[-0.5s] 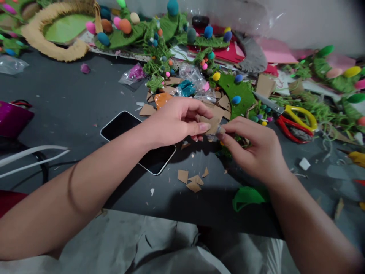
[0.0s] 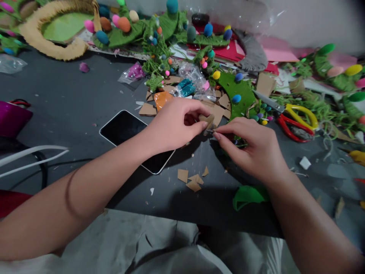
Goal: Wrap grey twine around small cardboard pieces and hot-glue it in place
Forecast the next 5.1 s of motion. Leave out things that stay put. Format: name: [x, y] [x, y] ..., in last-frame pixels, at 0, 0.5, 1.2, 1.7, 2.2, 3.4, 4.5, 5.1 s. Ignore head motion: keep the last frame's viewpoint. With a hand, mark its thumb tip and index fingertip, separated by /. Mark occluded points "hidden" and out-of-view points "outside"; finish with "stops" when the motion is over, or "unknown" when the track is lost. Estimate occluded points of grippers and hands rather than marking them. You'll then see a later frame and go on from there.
small cardboard piece wrapped with grey twine: [208, 124] [210, 130] [207, 128] [210, 131] [211, 121] [212, 130] [211, 136] [211, 139]
left hand: [207, 126]/[210, 120] [205, 131]/[214, 126] [207, 128]/[209, 123] [205, 132]/[213, 126] [208, 122]/[212, 114] [207, 133]/[217, 127] [208, 134]/[211, 132] [211, 143]/[215, 138]
right hand: [218, 137]/[216, 136] [222, 133]/[220, 135] [218, 136]/[216, 138] [222, 134]/[219, 134] [219, 135]/[217, 138] [223, 133]/[223, 133] [222, 148]/[223, 148] [229, 137]/[229, 136]

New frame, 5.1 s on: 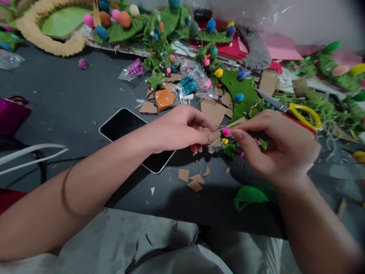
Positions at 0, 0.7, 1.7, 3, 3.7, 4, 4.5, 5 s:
small cardboard piece wrapped with grey twine: [213, 139] [216, 125] [210, 121] [220, 132] [210, 129] [214, 130] [210, 124] [214, 130]
left hand: [213, 142]/[217, 137] [211, 127]/[217, 120] [207, 122]/[211, 116] [215, 133]/[221, 125] [210, 131]/[213, 127] [210, 132]/[216, 127] [212, 125]/[214, 121] [210, 130]/[216, 128]
right hand: [232, 136]/[232, 136] [223, 135]/[224, 140] [231, 135]/[231, 137] [225, 136]/[218, 140] [223, 136]/[221, 137] [226, 133]/[223, 136] [222, 136]/[220, 138] [226, 133]/[223, 135]

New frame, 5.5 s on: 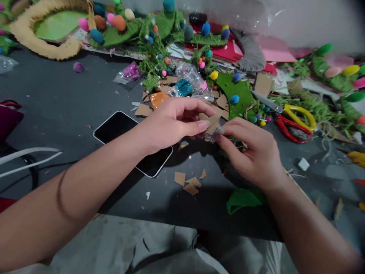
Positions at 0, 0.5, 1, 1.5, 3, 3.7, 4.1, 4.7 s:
small cardboard piece wrapped with grey twine: [211, 126] [207, 132] [207, 141] [211, 141] [215, 142] [207, 131] [206, 133] [207, 128]
left hand: [207, 127]/[215, 120] [207, 131]/[212, 123] [202, 137]/[219, 133] [206, 137]/[219, 129] [211, 139]/[219, 134] [205, 125]/[212, 119] [203, 127]/[212, 122] [205, 128]/[214, 119]
right hand: [218, 139]/[215, 141] [214, 143]/[211, 140] [218, 144]/[216, 142] [221, 138]/[218, 139] [223, 137]/[226, 140] [218, 148]/[224, 151] [222, 153]/[231, 157] [237, 153]/[259, 162]

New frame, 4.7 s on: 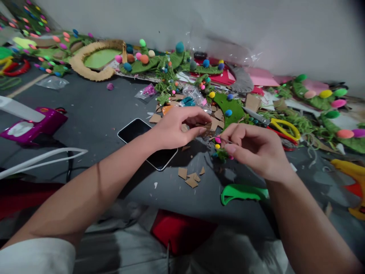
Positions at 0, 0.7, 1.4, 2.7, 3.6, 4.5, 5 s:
small cardboard piece wrapped with grey twine: [205, 131] [214, 123] [199, 142] [195, 141] [198, 156] [194, 143] [195, 154]
left hand: [204, 131]/[210, 124] [211, 118]/[214, 108] [197, 140]/[200, 131] [195, 138]/[196, 130] [198, 153]/[201, 148] [195, 139]/[195, 130] [199, 152]/[200, 147]
right hand: [225, 146]/[241, 152] [225, 147]/[220, 137] [211, 143]/[212, 144] [204, 150]/[200, 151] [207, 151]/[207, 150] [204, 150]/[200, 150] [204, 155]/[202, 154]

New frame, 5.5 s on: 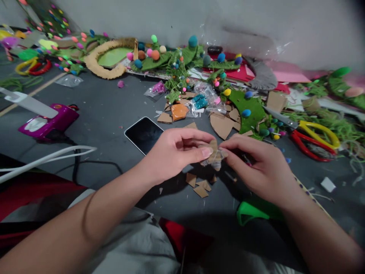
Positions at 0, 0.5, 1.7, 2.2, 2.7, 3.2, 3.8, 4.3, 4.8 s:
small cardboard piece wrapped with grey twine: [213, 156] [205, 154] [203, 146] [207, 162] [212, 162] [210, 157] [208, 146] [205, 151] [208, 162]
left hand: [217, 153]/[214, 142] [207, 151]/[210, 144] [206, 143]/[205, 136] [210, 160]/[214, 155] [213, 156]/[214, 150] [213, 152]/[211, 145] [209, 143]/[206, 134] [206, 149]/[210, 143] [211, 160]/[216, 154]
right hand: [221, 153]/[218, 157] [215, 165]/[212, 163] [216, 164]/[210, 159] [217, 162]/[219, 161] [221, 156]/[222, 161] [224, 154]/[213, 152] [217, 160]/[212, 160] [218, 164]/[212, 161] [219, 162]/[217, 160]

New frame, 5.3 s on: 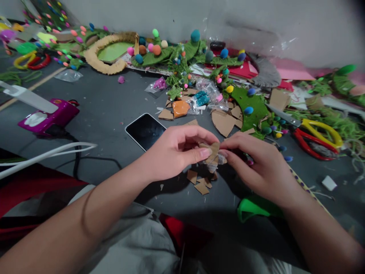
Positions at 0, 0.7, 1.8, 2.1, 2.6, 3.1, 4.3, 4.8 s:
small cardboard piece wrapped with grey twine: [213, 156] [206, 147] [210, 162] [208, 160] [205, 160] [206, 161] hidden hidden
left hand: [215, 152]/[217, 146] [206, 147]/[211, 140] [225, 166]/[218, 153] [220, 166]/[215, 154] [215, 166]/[210, 155] [215, 167]/[212, 155] unknown
right hand: [223, 155]/[219, 155] [218, 162]/[214, 160] [218, 159]/[225, 161] [229, 148]/[231, 151] [290, 111]/[287, 108] [223, 163]/[216, 151] [232, 142]/[233, 145] [239, 145]/[231, 147]

